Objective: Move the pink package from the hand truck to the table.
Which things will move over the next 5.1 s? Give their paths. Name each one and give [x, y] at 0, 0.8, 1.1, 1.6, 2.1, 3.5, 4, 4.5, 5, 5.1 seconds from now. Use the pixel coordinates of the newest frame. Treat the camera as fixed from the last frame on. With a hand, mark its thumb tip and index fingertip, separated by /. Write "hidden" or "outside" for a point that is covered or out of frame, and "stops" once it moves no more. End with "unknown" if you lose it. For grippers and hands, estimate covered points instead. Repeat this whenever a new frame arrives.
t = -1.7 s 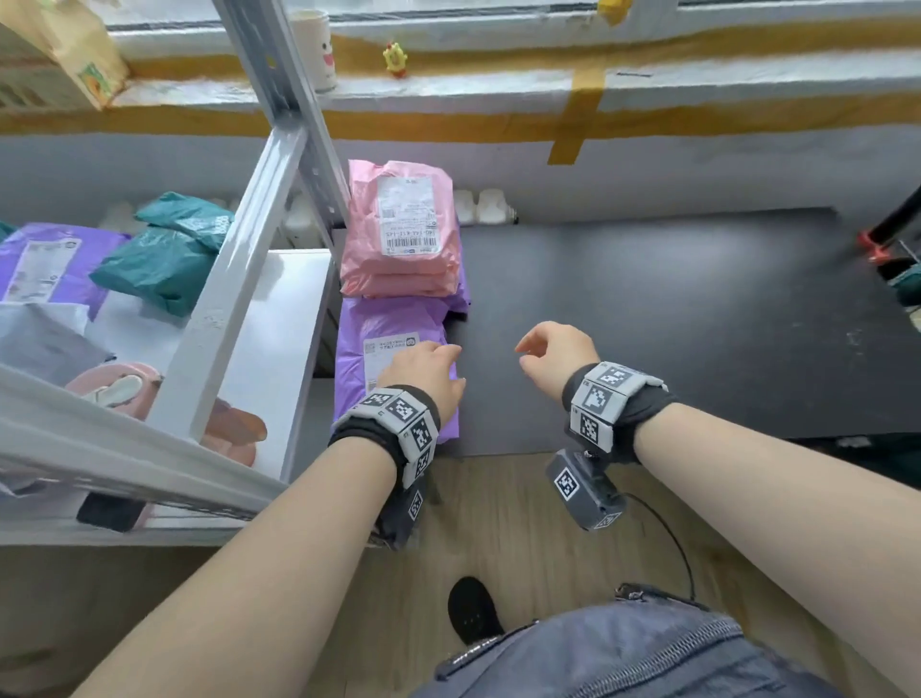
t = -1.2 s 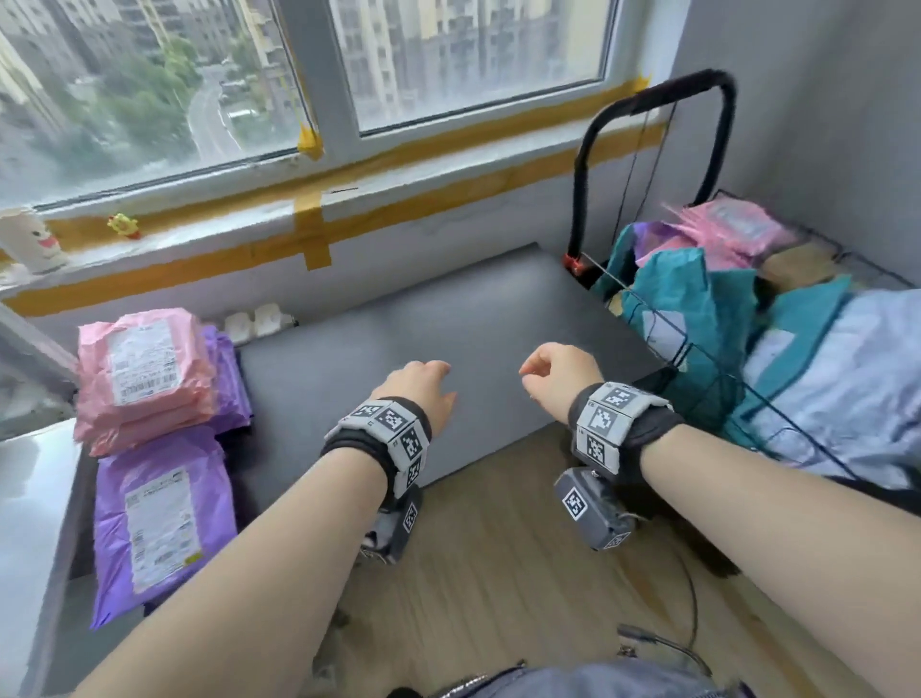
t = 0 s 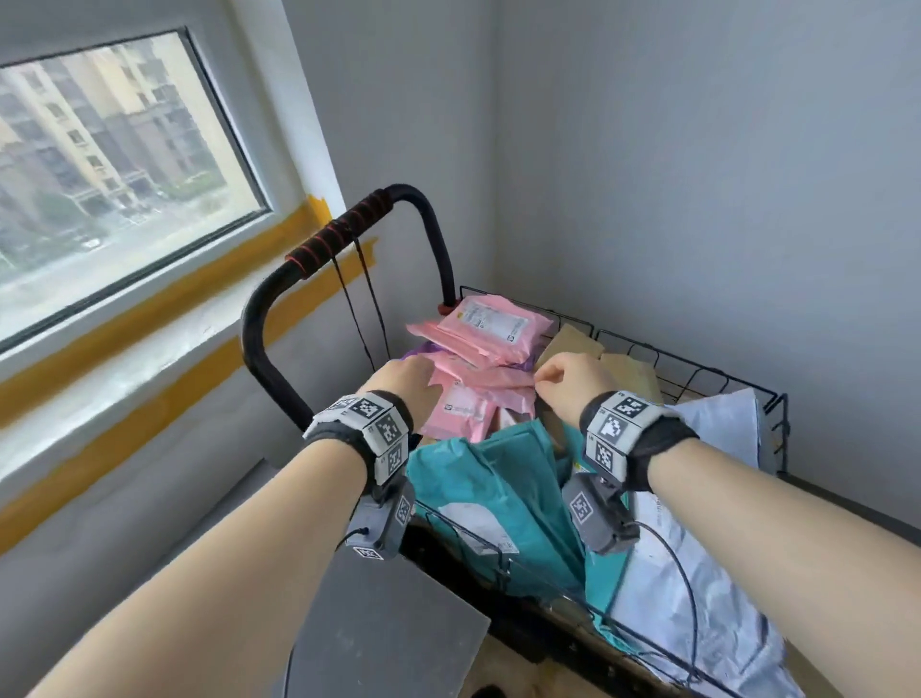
large pink package: [494, 324] [491, 317] [489, 325] [494, 320] [425, 354] hidden hidden hidden hidden hidden
flat salmon-pink package: [486, 374] [484, 373] [476, 378] [463, 368] [366, 445] hidden outside outside hidden hidden
left hand: [436, 380]/[432, 371] [454, 355]/[442, 344] [453, 362]/[450, 349] [431, 350]/[427, 340] [302, 464]/[295, 426] unknown
right hand: [543, 379]/[534, 380] [509, 336]/[520, 333] [497, 347]/[523, 346] [506, 338]/[518, 342] [448, 395]/[462, 393] outside outside unknown

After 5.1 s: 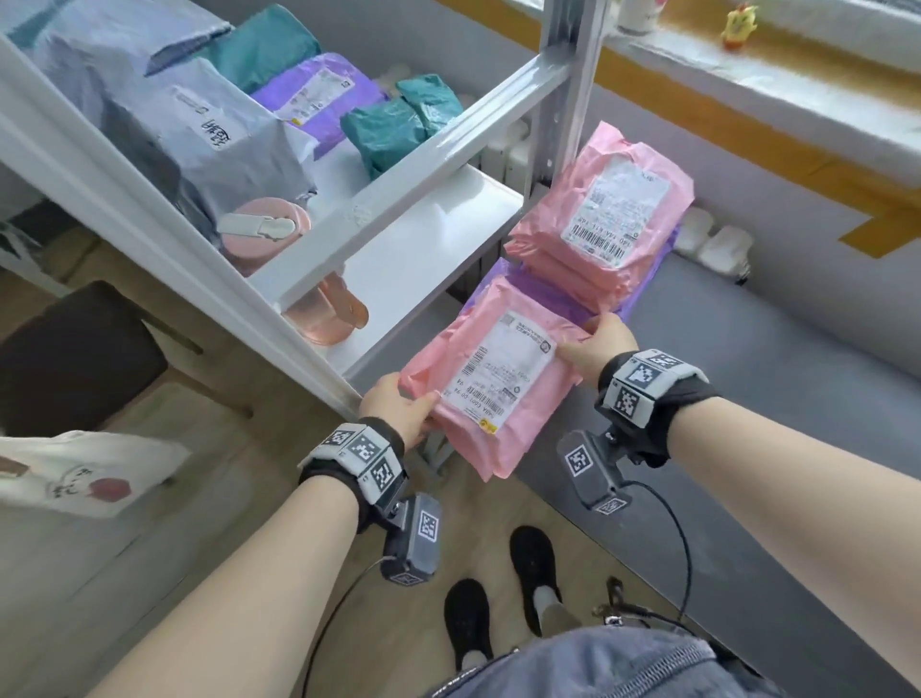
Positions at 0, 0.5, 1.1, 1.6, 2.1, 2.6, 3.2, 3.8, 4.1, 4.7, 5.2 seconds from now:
large pink package: [497, 374] [505, 355] [521, 347] stops
left hand: [435, 392]/[409, 381] [441, 373]/[428, 373] [487, 391]/[485, 355] [507, 350]/[505, 326] [671, 430]/[688, 403] outside outside outside outside outside outside
right hand: [562, 340]/[582, 334] [541, 341]/[552, 294] [502, 379]/[505, 323] [550, 342]/[549, 307] [745, 505]/[773, 462] outside unknown

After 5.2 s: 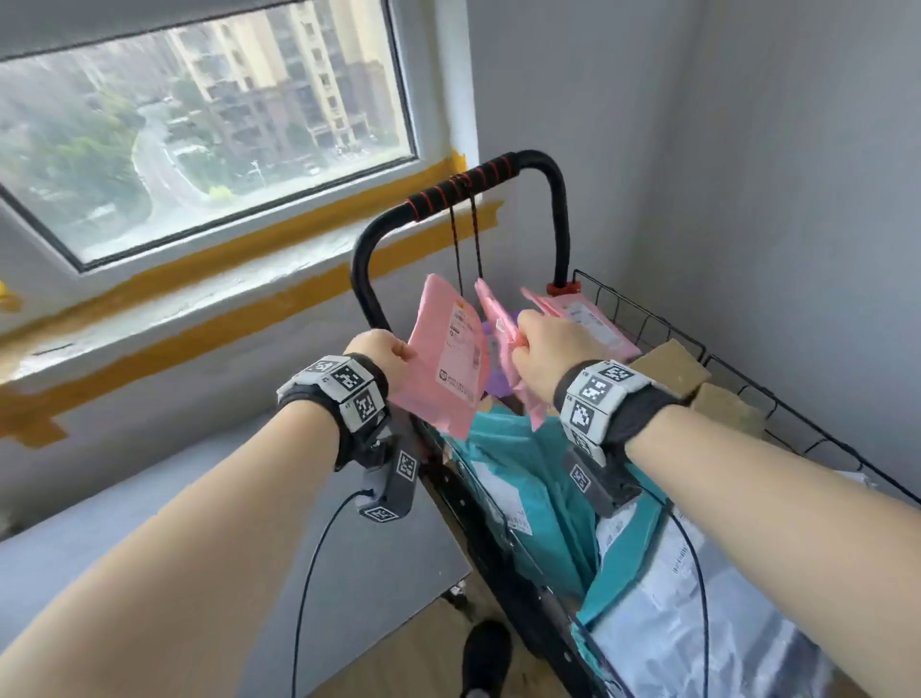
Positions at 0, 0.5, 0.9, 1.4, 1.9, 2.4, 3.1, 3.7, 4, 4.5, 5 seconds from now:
small pink package: [449, 357] [133, 574] outside outside outside hidden hidden hidden hidden hidden hidden
pink package with barcode label: [507, 345] [212, 520] outside outside outside outside outside outside outside outside outside
left hand: [409, 359]/[414, 363] [82, 611]/[106, 602] outside outside outside outside outside outside outside outside outside
right hand: [517, 335]/[523, 343] [174, 520]/[187, 511] outside outside outside outside outside outside outside outside outside

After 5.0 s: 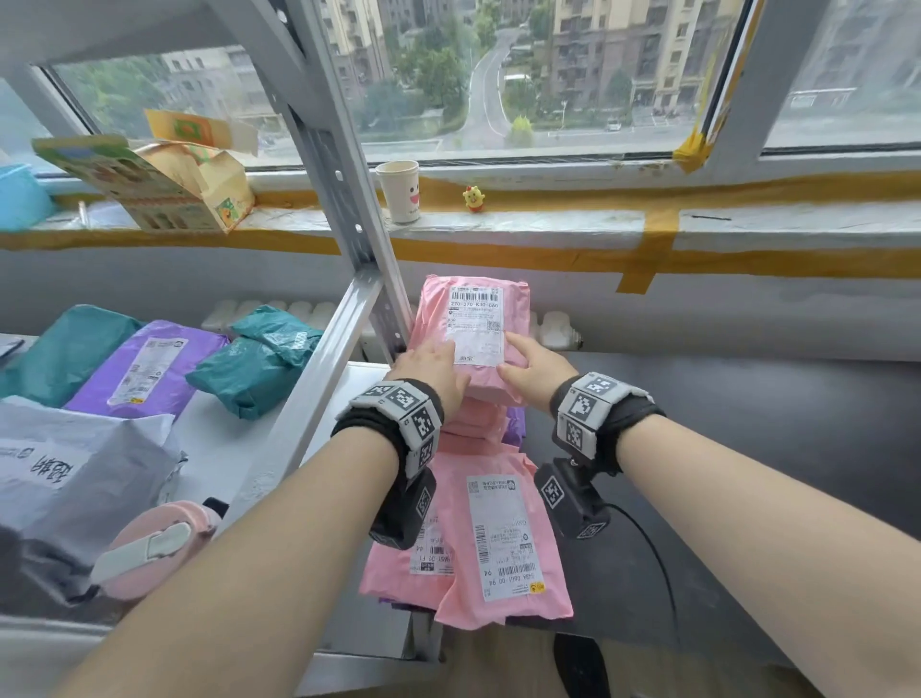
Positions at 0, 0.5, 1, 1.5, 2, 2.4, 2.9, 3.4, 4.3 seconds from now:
pink package with barcode label: [473, 328] [470, 333] [500, 383] [510, 500] [449, 516] [429, 512] stops
left hand: [464, 371]/[448, 353] [438, 375]/[430, 345] [425, 463]/[439, 458] [426, 521]/[429, 501] [412, 518]/[403, 507] [397, 519]/[381, 492] [425, 541]/[430, 486] [419, 549]/[432, 488] [665, 524]/[667, 471]
right hand: [496, 366]/[496, 331] [486, 370]/[506, 357] [537, 445]/[532, 406] [564, 551]/[542, 511] [483, 572]/[486, 539] [469, 540]/[475, 528] [480, 541]/[460, 479] [480, 548]/[461, 489] [730, 559]/[725, 474]

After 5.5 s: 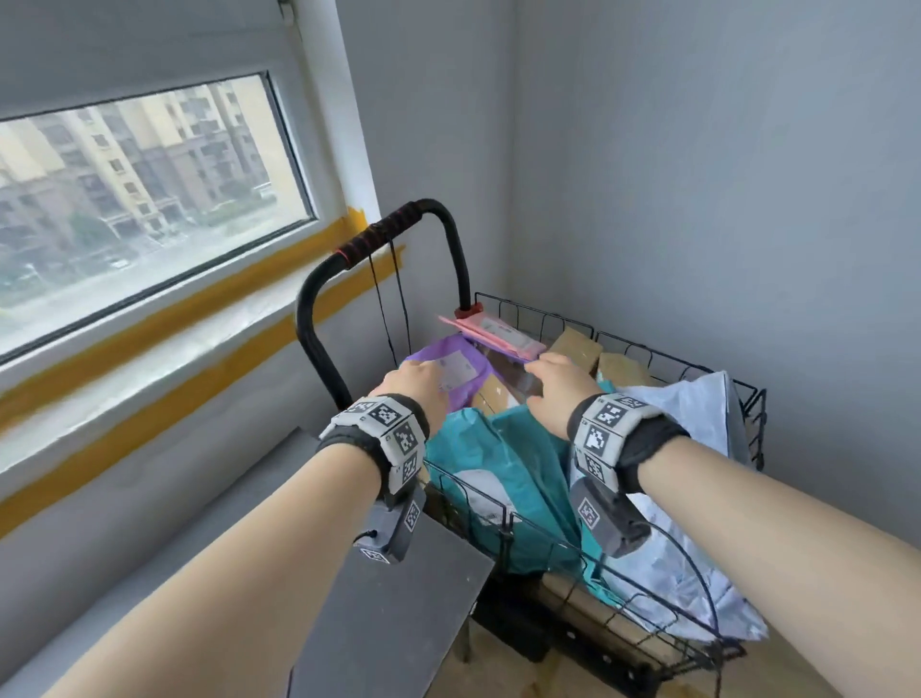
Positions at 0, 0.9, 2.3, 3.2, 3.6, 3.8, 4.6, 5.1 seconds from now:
thin pink package: [472, 335] [479, 313] [337, 398] outside hidden hidden hidden hidden
pink package with yellow-marked label: [501, 334] [501, 325] [396, 393] outside outside hidden hidden hidden
left hand: [441, 390]/[440, 375] [486, 333]/[489, 326] [334, 405]/[332, 379] outside unknown
right hand: [530, 394]/[529, 376] [521, 345]/[519, 344] [424, 381]/[411, 363] outside outside unknown

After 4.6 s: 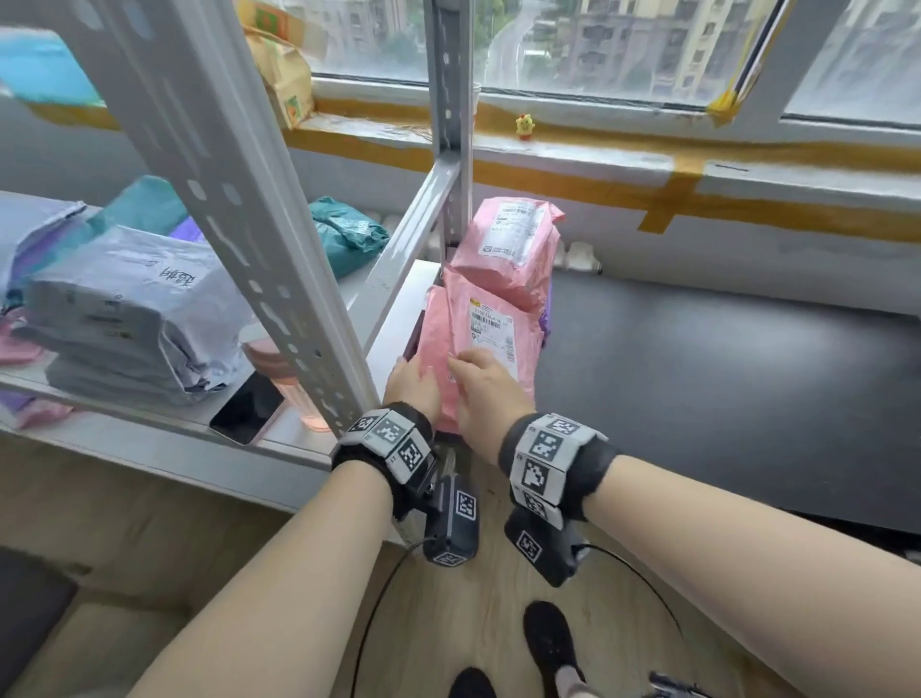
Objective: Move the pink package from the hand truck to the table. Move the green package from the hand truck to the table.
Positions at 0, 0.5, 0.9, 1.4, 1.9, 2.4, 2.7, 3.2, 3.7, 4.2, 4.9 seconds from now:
left hand: [423, 364]/[420, 354] [443, 390]/[416, 354] [428, 400]/[403, 352] [442, 389]/[437, 361] [449, 370]/[415, 364] [454, 366]/[417, 337] [467, 368]/[457, 339] [484, 364]/[474, 329] [606, 369]/[604, 332] outside outside
right hand: [456, 395]/[444, 359] [495, 365]/[489, 320] [501, 386]/[534, 337] [502, 382]/[528, 336] [512, 375]/[536, 342] [510, 373]/[536, 349] [507, 371]/[534, 345] [530, 373]/[562, 356] [668, 392]/[700, 368] outside outside

